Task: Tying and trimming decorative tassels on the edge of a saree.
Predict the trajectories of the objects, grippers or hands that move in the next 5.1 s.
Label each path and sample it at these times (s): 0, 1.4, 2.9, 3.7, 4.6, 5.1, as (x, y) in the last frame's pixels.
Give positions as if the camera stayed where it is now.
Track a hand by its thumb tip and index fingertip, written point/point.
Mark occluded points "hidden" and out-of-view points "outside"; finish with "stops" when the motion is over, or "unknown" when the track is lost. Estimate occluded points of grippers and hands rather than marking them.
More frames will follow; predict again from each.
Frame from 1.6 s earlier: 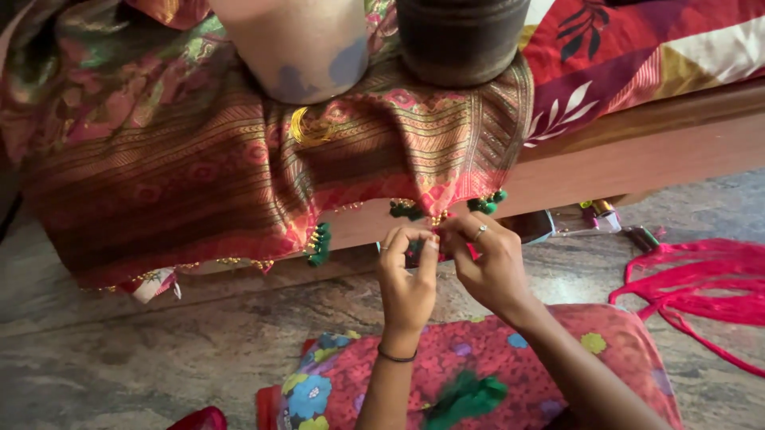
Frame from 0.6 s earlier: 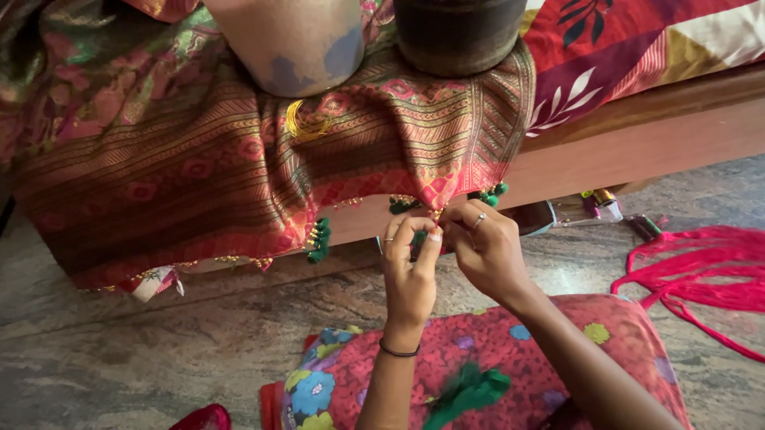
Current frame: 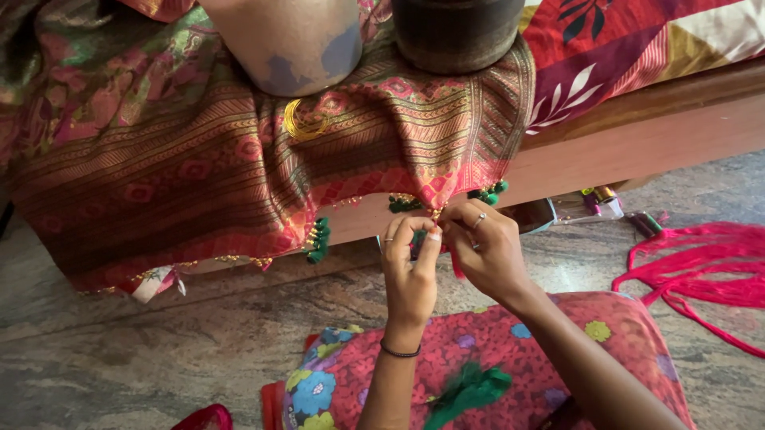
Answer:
red silk thread bundle: (454, 256) (456, 235) (477, 282) (462, 166) (479, 106) (473, 280)
left hand: (434, 233)/(433, 232) (464, 237)/(452, 208) (461, 204)/(472, 199) (454, 218)/(476, 223) (464, 222)/(483, 222) (458, 220)/(448, 220)
right hand: (448, 223)/(445, 219) (480, 223)/(475, 212) (468, 172)/(456, 159) (468, 9)/(450, 9) outside (474, 403)/(484, 415)

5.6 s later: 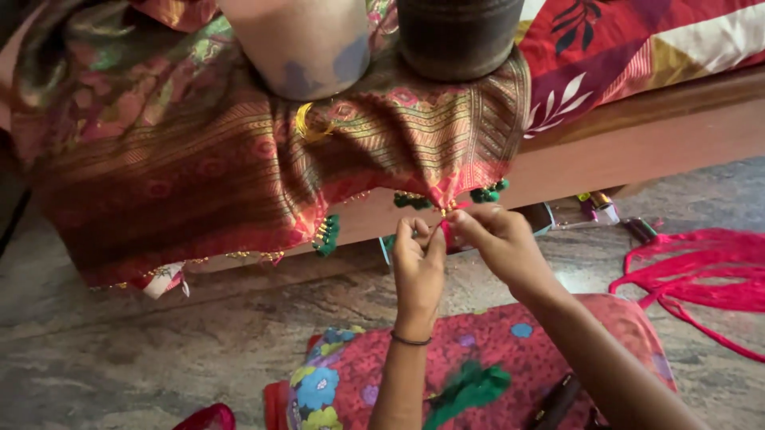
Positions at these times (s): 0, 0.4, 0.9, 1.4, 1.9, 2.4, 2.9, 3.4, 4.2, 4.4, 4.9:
red silk thread bundle: (447, 234) (461, 254) (474, 240) (462, 255) (465, 249) (457, 239) (473, 276) (462, 246) (453, 241) (454, 252) (444, 239)
dark brown comb: (556, 403) (556, 403) (556, 403) (556, 403) (556, 403) (556, 403) (556, 403) (553, 403) (517, 233) (515, 248) (504, 233)
left hand: (440, 229)/(429, 237) (437, 225)/(448, 221) (455, 224)/(470, 221) (453, 226)/(468, 226) (452, 234)/(468, 240) (457, 218)/(465, 207) (464, 226)/(474, 221) (455, 222)/(467, 219) (445, 209)/(457, 211) (440, 212)/(455, 216) (443, 214)/(448, 215)
right hand: (465, 214)/(457, 219) (459, 232)/(446, 242) (486, 248)/(468, 262) (467, 294)/(458, 302) (456, 222)/(442, 224) (462, 235)/(452, 234) (469, 253)/(464, 247) outside/(539, 428) (538, 243)/(497, 226) (534, 259)/(521, 241) (507, 235)/(487, 232)

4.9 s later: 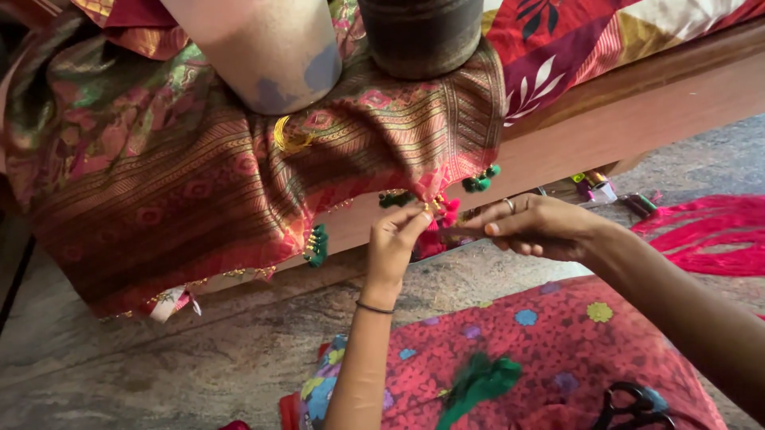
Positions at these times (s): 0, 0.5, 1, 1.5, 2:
red silk thread bundle: (429, 240) (437, 261) (436, 273) (440, 246) (426, 258)
dark brown comb: (480, 231) (534, 354) (508, 335) stops
left hand: (425, 215)/(430, 215) (428, 228)/(439, 227) (431, 241)/(437, 242) (434, 226)/(446, 225) (428, 226)/(431, 220)
right hand: (490, 229)/(471, 228) (549, 341)/(563, 340) (432, 219)/(418, 224) (444, 242)/(433, 247) (434, 199)/(419, 183)

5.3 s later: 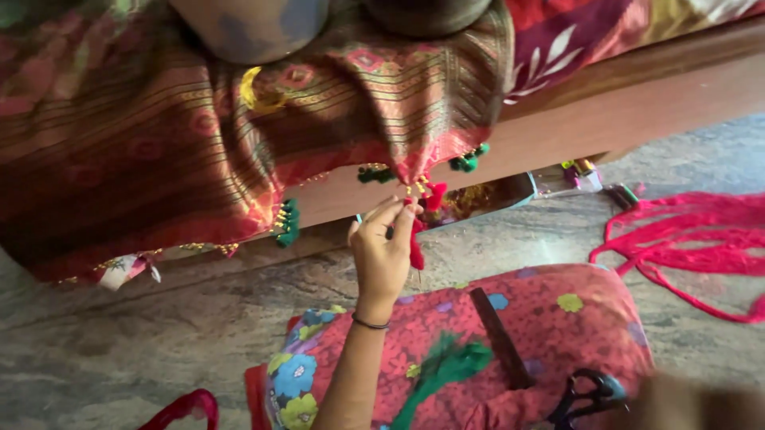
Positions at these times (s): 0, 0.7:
left hand: (409, 209)/(415, 209) (401, 220)/(409, 225)
right hand: (607, 416)/(597, 400) (416, 220)/(414, 218)

